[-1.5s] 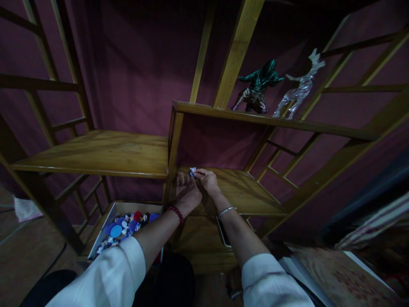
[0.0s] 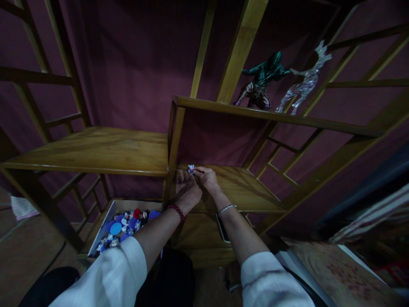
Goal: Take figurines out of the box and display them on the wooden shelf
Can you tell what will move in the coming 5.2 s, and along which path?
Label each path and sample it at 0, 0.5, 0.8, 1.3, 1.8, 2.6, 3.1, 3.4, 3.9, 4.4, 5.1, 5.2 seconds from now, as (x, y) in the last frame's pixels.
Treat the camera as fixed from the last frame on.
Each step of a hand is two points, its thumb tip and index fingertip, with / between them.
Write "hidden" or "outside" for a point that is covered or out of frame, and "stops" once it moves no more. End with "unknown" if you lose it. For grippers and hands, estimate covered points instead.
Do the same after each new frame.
left hand: (193, 184)/(190, 174) (193, 185)/(192, 174) (194, 185)/(191, 175) (194, 185)/(192, 175) (195, 186)/(191, 175) (195, 185)/(191, 174) (196, 185)/(191, 175) (197, 185)/(192, 174) (197, 185)/(190, 174) (196, 185)/(189, 172) (197, 190)/(199, 188) (197, 191)/(199, 190)
right hand: (193, 172)/(191, 169) (193, 172)/(191, 169) (193, 173)/(191, 169) (193, 173)/(191, 169) (193, 172)/(191, 169) (193, 172)/(191, 169) (193, 172)/(191, 169) (193, 172)/(191, 169) (193, 172)/(191, 169) (194, 172)/(192, 169) (198, 181)/(195, 177) (198, 183)/(195, 179)

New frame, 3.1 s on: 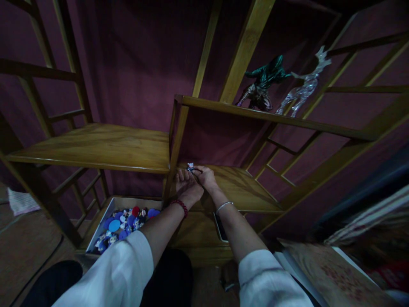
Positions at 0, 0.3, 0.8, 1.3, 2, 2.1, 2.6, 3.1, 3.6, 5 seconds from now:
left hand: (196, 184)/(190, 174) (196, 184)/(192, 173) (197, 184)/(190, 173) (196, 184)/(189, 171) (197, 189)/(198, 187) (196, 190)/(198, 188) (192, 201)/(195, 200) (184, 219)/(188, 214) (167, 239)/(169, 228) (123, 254)/(126, 251)
right hand: (193, 172)/(191, 168) (193, 172)/(191, 168) (192, 171)/(191, 168) (194, 172)/(192, 169) (198, 180)/(194, 176) (198, 182)/(194, 178) (196, 193)/(192, 190) (189, 208)/(185, 202) (164, 230)/(160, 224) (133, 251)/(130, 246)

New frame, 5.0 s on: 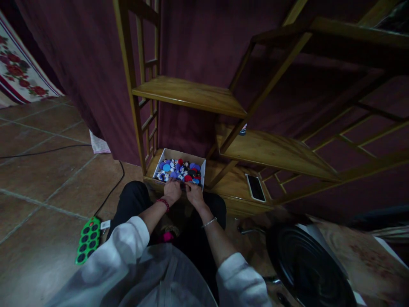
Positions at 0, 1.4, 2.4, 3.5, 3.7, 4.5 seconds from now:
left hand: (180, 185)/(180, 185) (173, 180)/(174, 180) (171, 181)/(174, 180) (181, 183)/(181, 184) (180, 183)/(181, 184) (183, 179)/(178, 183)
right hand: (187, 186)/(183, 183) (182, 186)/(179, 183) (186, 183)/(182, 179) (195, 179)/(192, 178) (195, 179)/(193, 178) (193, 184)/(191, 182)

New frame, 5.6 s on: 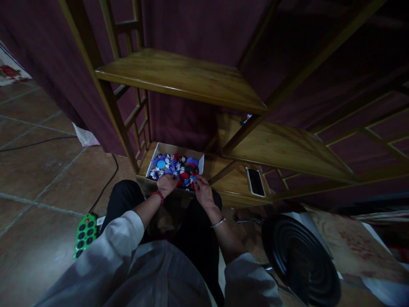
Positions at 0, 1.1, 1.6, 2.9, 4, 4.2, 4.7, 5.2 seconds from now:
left hand: (177, 178)/(174, 181) (176, 179)/(175, 181) (174, 180)/(175, 181) (175, 180)/(177, 181) (171, 178)/(175, 176) (169, 175)/(172, 171) (171, 172)/(172, 165) (168, 169)/(170, 159)
right hand: (196, 185)/(191, 180) (192, 177)/(192, 173) (193, 174)/(192, 172) (195, 182)/(189, 168) (182, 181)/(183, 179) stops

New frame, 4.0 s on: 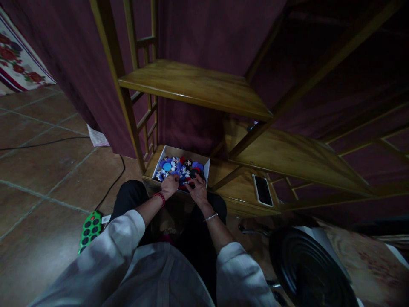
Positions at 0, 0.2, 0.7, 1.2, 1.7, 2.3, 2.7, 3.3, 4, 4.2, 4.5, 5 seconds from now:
small white and purple figurine: hidden hidden hidden hidden hidden hidden hidden (174, 173) (183, 177) (183, 179) stops
left hand: (176, 181)/(180, 179) (175, 178)/(178, 174) (177, 175)/(178, 168) (174, 172)/(176, 162) (175, 170)/(177, 163) (175, 168)/(175, 169) (173, 173)/(173, 167) (178, 176)/(178, 171) (184, 178)/(182, 175) (183, 179)/(182, 176) (183, 179)/(182, 179) (183, 181)/(181, 180)
right hand: (187, 184)/(188, 183) (186, 184)/(189, 183) (186, 184)/(188, 183) (186, 184)/(188, 183) (186, 184)/(188, 182) (186, 184)/(188, 182) (186, 185)/(188, 182) (186, 185)/(187, 182) (186, 179)/(185, 174) (184, 180)/(184, 176) stops

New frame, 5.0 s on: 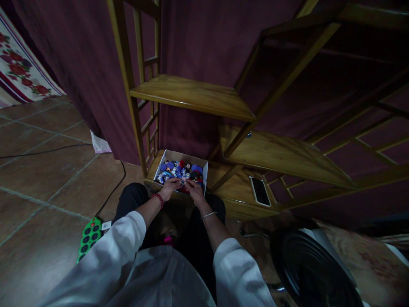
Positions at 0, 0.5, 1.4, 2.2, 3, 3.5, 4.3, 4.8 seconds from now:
small white and purple figurine: (183, 182) (184, 181) (183, 181) (185, 182) (188, 180) (190, 180) (194, 179) (197, 179)
left hand: (183, 182)/(181, 182) (184, 182)/(182, 182) (184, 182)/(183, 181) (185, 182)/(183, 183) (182, 184)/(183, 181) (190, 180)/(189, 179) (192, 180)/(193, 180) (190, 180)/(192, 179)
right hand: (185, 182)/(184, 180) (185, 182)/(184, 181) (185, 183)/(184, 180) (185, 182)/(185, 181) (189, 181)/(188, 180) (190, 181)/(189, 179) (195, 182)/(193, 180) (198, 180)/(197, 179)

